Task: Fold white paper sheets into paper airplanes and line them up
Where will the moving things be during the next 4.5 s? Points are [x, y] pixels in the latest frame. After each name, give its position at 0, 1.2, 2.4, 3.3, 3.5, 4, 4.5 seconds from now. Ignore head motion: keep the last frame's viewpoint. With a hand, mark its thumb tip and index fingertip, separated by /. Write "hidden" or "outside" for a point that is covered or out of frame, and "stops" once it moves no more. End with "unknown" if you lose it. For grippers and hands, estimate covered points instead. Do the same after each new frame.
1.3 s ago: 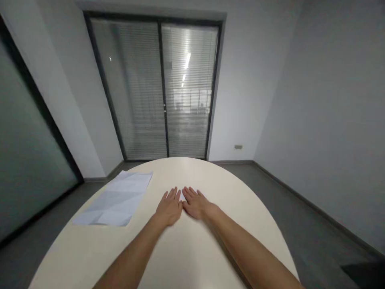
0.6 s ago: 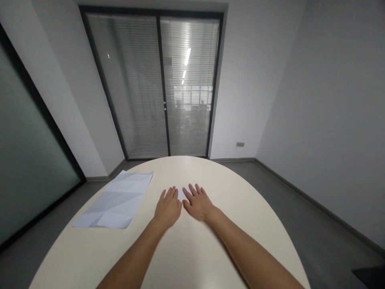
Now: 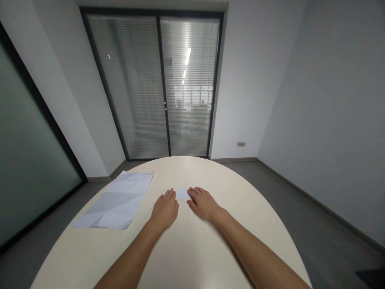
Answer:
folded white paper airplane: [182, 195] [228, 177] stops
creased white paper sheet: [119, 200] [119, 200] [116, 200] [118, 200] [119, 200] [119, 198] [177, 199]
left hand: [175, 201]/[176, 192] [177, 204]/[176, 193] [142, 195]/[137, 198] [134, 197]/[136, 201] [137, 196]/[137, 201] [141, 187]/[140, 191] [190, 220]/[192, 221]
right hand: [189, 201]/[187, 191] [231, 181]/[230, 180] [204, 191]/[203, 187] [204, 193]/[202, 189] [204, 193]/[202, 189] [204, 193]/[202, 188] [217, 176]/[209, 180]

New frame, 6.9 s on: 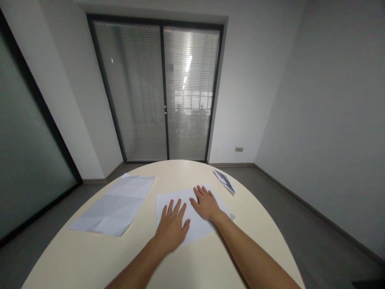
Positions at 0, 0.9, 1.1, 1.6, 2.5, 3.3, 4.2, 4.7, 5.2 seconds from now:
creased white paper sheet: [189, 212] [189, 213] [186, 212] [184, 210] [184, 211] [189, 214] [190, 225] [189, 225] [184, 219]
left hand: [188, 220]/[186, 205] [177, 212]/[172, 199] [175, 210]/[170, 198] [169, 207]/[161, 197] [179, 214]/[180, 205] [183, 220]/[184, 218] [179, 212]/[177, 200] [181, 219]/[184, 206] [176, 207]/[174, 197]
right hand: [191, 199]/[195, 188] [200, 195]/[205, 187] [186, 203]/[188, 194] [201, 198]/[205, 188] [190, 207]/[188, 196] [190, 202]/[189, 199] [197, 202]/[199, 191] [186, 211]/[185, 197] [181, 215]/[180, 199]

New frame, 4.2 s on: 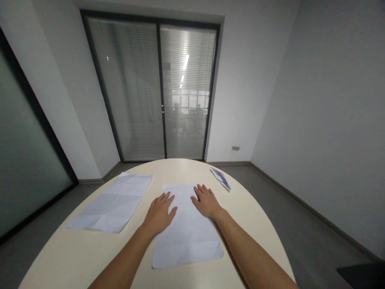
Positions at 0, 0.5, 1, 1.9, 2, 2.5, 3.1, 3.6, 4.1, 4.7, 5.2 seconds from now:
creased white paper sheet: [185, 219] [184, 219] [180, 214] [179, 211] [179, 210] [182, 199] [179, 197] [177, 193] [180, 193] stops
left hand: [175, 207]/[174, 197] [177, 214]/[180, 202] [172, 203]/[170, 193] [172, 207]/[174, 197] [175, 211]/[176, 199] [186, 218]/[181, 201] [181, 216]/[176, 199] [175, 219]/[176, 200] [175, 221]/[178, 202] [174, 215]/[176, 205] [168, 208]/[172, 204]
right hand: [192, 198]/[194, 188] [181, 206]/[181, 193] [177, 210]/[176, 195] [176, 208]/[177, 195] [178, 204]/[178, 192] [185, 196]/[183, 191] [179, 206]/[178, 193] [182, 205]/[177, 199] [186, 225]/[179, 207] [190, 219]/[184, 211] [198, 203]/[198, 205]

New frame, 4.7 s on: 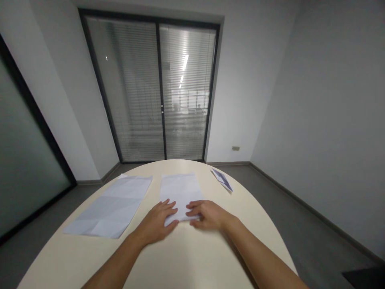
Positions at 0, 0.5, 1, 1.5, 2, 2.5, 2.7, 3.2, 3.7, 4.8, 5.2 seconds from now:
creased white paper sheet: [180, 196] [182, 195] [182, 193] [181, 195] [184, 192] [184, 193] [182, 190] [182, 192] [181, 202] [186, 213] [183, 211]
left hand: [176, 222]/[178, 211] [170, 214]/[174, 209] [169, 204]/[169, 205] [169, 201]/[165, 206] [168, 206]/[167, 207] [169, 203]/[165, 207] [167, 203]/[165, 198] [164, 201]/[159, 189] [166, 202]/[165, 188] [179, 222]/[177, 204] [176, 218]/[175, 202]
right hand: [194, 226]/[186, 217] [202, 209]/[202, 211] [203, 198]/[203, 201] [203, 198]/[207, 203] [204, 194]/[209, 200] [204, 194]/[207, 198] [204, 195]/[203, 188] [204, 194]/[203, 186] [203, 196]/[200, 191] [195, 201]/[198, 189] [182, 216]/[183, 199]

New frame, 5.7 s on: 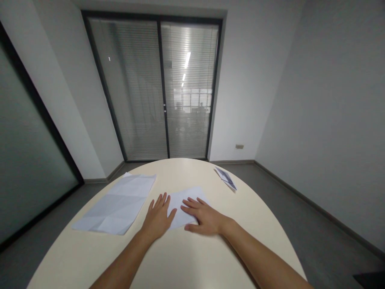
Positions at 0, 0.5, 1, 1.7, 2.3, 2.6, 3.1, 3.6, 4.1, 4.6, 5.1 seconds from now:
creased white paper sheet: [183, 207] [185, 203] [186, 199] [185, 198] [185, 196] [185, 201] [182, 207] [188, 223] [184, 210] [186, 207] [186, 205]
left hand: [174, 209]/[171, 197] [181, 220]/[183, 210] [181, 212]/[183, 213] [170, 199]/[171, 202] [170, 192]/[168, 191] [164, 195]/[160, 185] [181, 213]/[180, 200] [183, 227]/[190, 220] [176, 210]/[182, 202] [188, 223]/[190, 206] [179, 209]/[179, 197]
right hand: [187, 230]/[180, 206] [188, 221]/[182, 208] [198, 213]/[188, 208] [200, 196]/[200, 197] [200, 183]/[197, 185] [198, 190]/[198, 194] [200, 196]/[198, 196] [189, 211]/[183, 202] [192, 209]/[190, 193] [193, 207]/[189, 196] [190, 221]/[183, 201]

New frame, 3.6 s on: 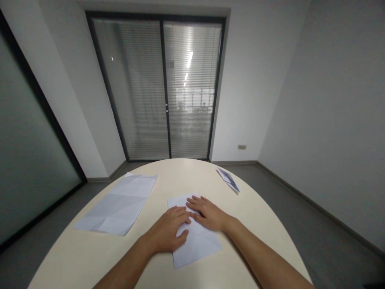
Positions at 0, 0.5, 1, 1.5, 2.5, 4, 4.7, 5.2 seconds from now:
creased white paper sheet: [190, 229] [186, 214] [188, 210] [187, 209] [189, 199] [187, 199] [184, 202] [184, 203]
left hand: [185, 233]/[193, 225] [178, 214]/[184, 206] [190, 228]/[192, 210] [180, 213]/[180, 200] [180, 216]/[184, 211] [170, 208]/[178, 206] [179, 210]/[174, 198] [184, 214]/[178, 202]
right hand: [192, 215]/[185, 205] [195, 214]/[192, 196] [195, 211]/[191, 199] [192, 226]/[185, 204] [193, 213]/[188, 204] [194, 213]/[189, 205] [190, 225]/[183, 215] [193, 223]/[184, 211]

